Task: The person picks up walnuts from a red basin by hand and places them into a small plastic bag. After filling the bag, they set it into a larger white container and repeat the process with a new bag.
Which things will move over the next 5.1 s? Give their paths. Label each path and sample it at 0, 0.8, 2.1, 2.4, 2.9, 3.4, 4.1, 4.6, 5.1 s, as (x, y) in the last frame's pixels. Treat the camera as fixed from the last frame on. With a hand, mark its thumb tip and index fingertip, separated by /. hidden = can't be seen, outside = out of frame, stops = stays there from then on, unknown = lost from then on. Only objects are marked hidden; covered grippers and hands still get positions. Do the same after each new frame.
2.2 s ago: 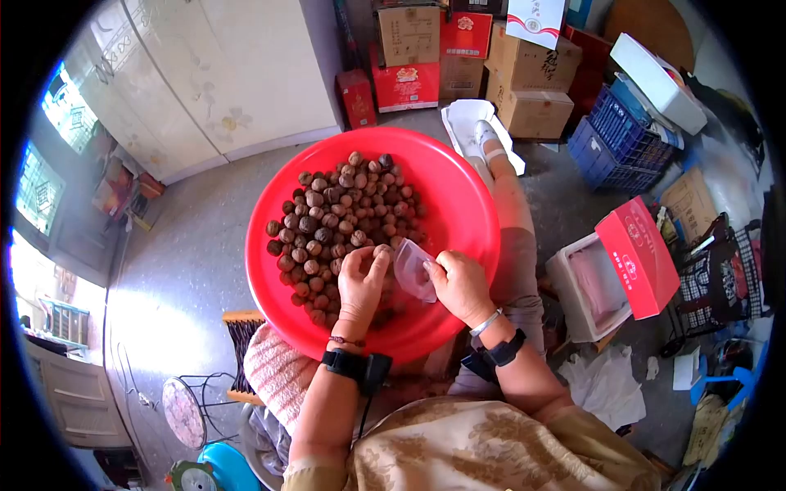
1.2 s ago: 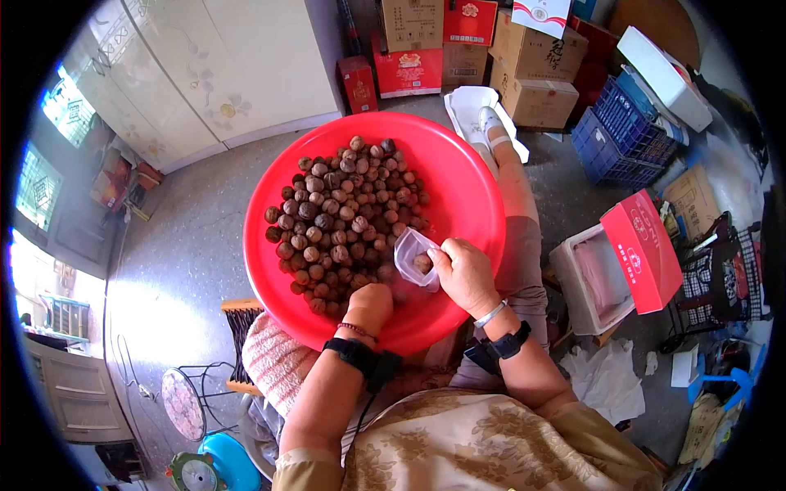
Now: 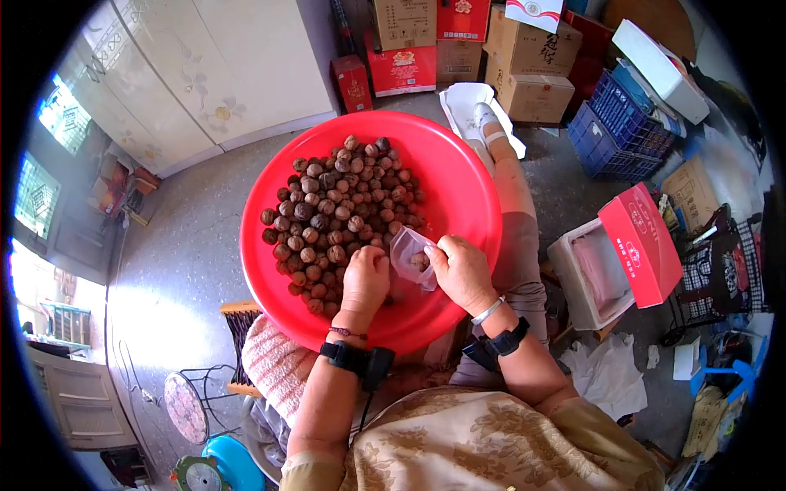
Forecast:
small clear plastic bag: hidden (412, 259) (414, 261) (414, 261) (407, 262) (405, 273) (408, 279) stops
left hand: (383, 254)/(381, 251) (401, 301)/(403, 284) (387, 240)/(387, 243) (395, 246)/(397, 240) (255, 264)/(234, 251) (273, 280)/(260, 266) (313, 323)/(287, 315) (317, 342)/(307, 332) (338, 317)/(331, 309)

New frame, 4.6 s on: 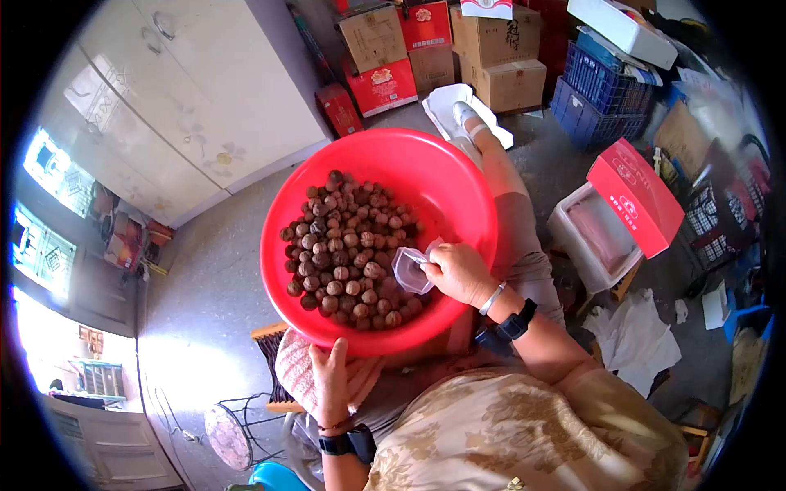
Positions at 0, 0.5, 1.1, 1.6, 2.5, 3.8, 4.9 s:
small clear plastic bag: (413, 270) (414, 269) (413, 268) (414, 264) (415, 262) (430, 252) (431, 252)
brown walnut: hidden hidden (354, 290) (374, 271) hidden hidden hidden
left hand: (340, 339)/(331, 334) (355, 312)/(348, 307) (358, 301)/(353, 290) (376, 268)/(376, 265) (377, 301)/(390, 290) (396, 267)/(389, 255) (399, 315)/(390, 308)
right hand: (424, 264)/(438, 264) (425, 265)/(439, 265) (426, 264)/(438, 264) (427, 256)/(440, 259) (430, 257)/(441, 257) (452, 239)/(462, 245) (452, 239)/(461, 243)

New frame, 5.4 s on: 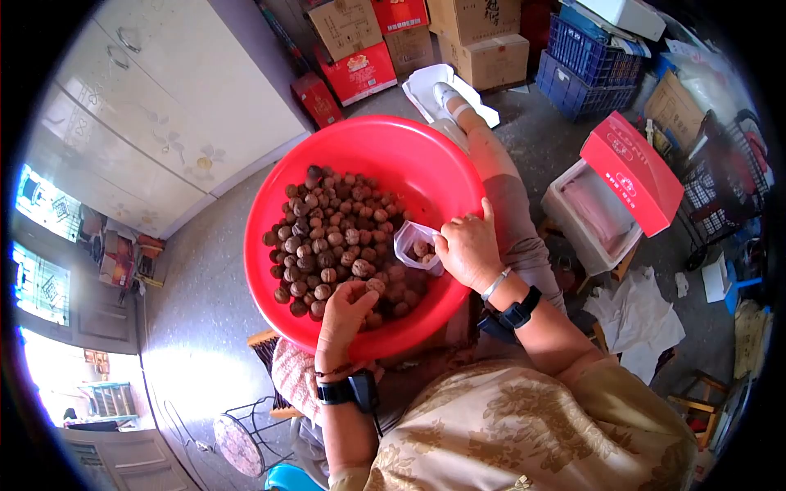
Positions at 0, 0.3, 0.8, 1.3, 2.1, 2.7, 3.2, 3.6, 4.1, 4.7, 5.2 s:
brown walnut: hidden hidden hidden hidden (364, 255) (399, 236) hidden hidden hidden hidden hidden
left hand: (374, 290)/(368, 283) (374, 287)/(370, 281) (384, 266)/(377, 254) (378, 282)/(376, 268) (366, 258)/(355, 243) (387, 237)/(384, 231) (392, 268)/(389, 258) (391, 271)/(384, 264) (380, 238)/(369, 235) (381, 249)/(377, 245) (392, 269)/(391, 266)

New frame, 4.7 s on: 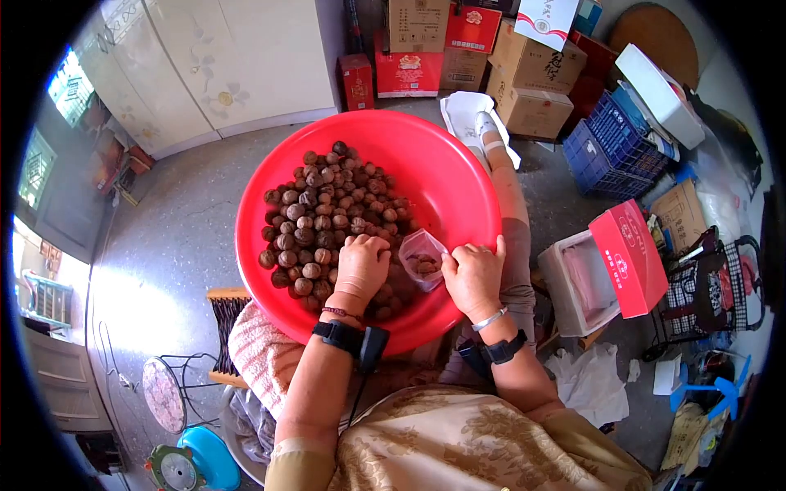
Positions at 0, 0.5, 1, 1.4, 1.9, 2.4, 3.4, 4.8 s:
red plastic basin: (368, 231) (368, 231) (367, 232) (366, 232) (367, 231) (368, 231) (369, 231) (353, 239)
small clear plastic bag: (422, 260) (422, 257) (423, 256) (422, 256) (422, 260) (425, 262) (415, 266) (255, 455)
left hand: (388, 249)/(384, 243) (388, 271)/(387, 268) (390, 269)/(391, 265) (390, 269)/(391, 265) (387, 236)/(380, 228) (410, 252)/(401, 251) (405, 249)/(410, 253) (238, 455)/(240, 456)

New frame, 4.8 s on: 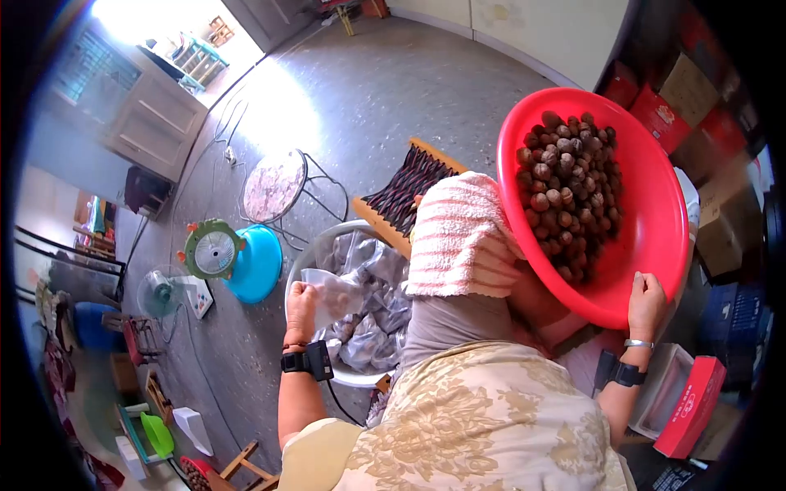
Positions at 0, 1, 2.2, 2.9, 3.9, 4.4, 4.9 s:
small clear plastic bag: (332, 296) (362, 324) (350, 289) hidden hidden hidden hidden
left hand: (314, 283)/(315, 286) (349, 303)/(349, 306) (358, 296)/(355, 292) (404, 326)/(399, 319) (488, 211)/(486, 197) (492, 212)/(489, 199) (517, 224)/(514, 209)
right hand: (639, 270)/(640, 280) (634, 272)/(638, 285) (634, 273)/(637, 283) (634, 272)/(637, 282) (689, 337)/(689, 339) (663, 394)/(662, 398) (668, 396)/(666, 398)

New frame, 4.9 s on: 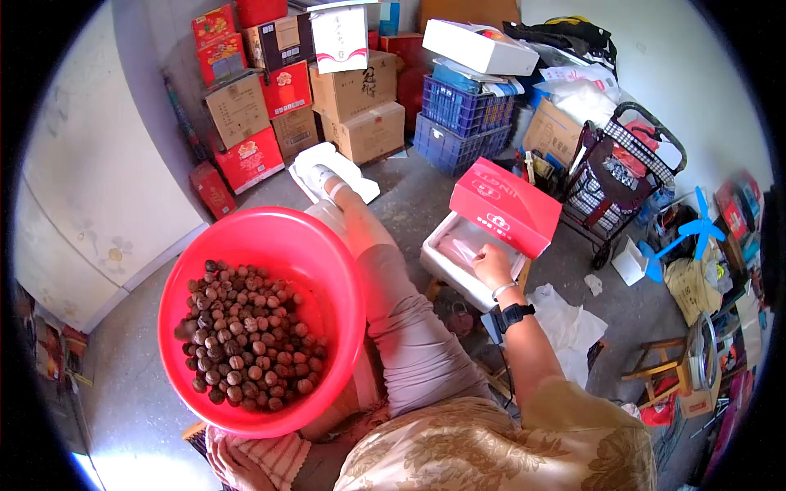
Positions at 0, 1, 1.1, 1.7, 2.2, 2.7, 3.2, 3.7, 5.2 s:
small clear plastic bag: (464, 252) (281, 326) (290, 337) (297, 326) (302, 324) (300, 327) (302, 326) (302, 320) (311, 306)
left hand: (232, 445)/(222, 440) (289, 342)/(278, 336) (283, 340)/(276, 332) (289, 349)/(283, 333) (307, 373)/(302, 371) (303, 373)/(301, 380) (286, 338)/(276, 333) (278, 341)/(272, 332) (263, 347)/(261, 341)
right hand: (476, 254)/(479, 255) (293, 339)/(296, 333) (295, 329)/(299, 324) (300, 314)/(316, 313) (306, 315)/(318, 312) (306, 310)/(320, 313) (307, 312)/(318, 311) (309, 307)/(320, 307) (316, 291)/(326, 290)

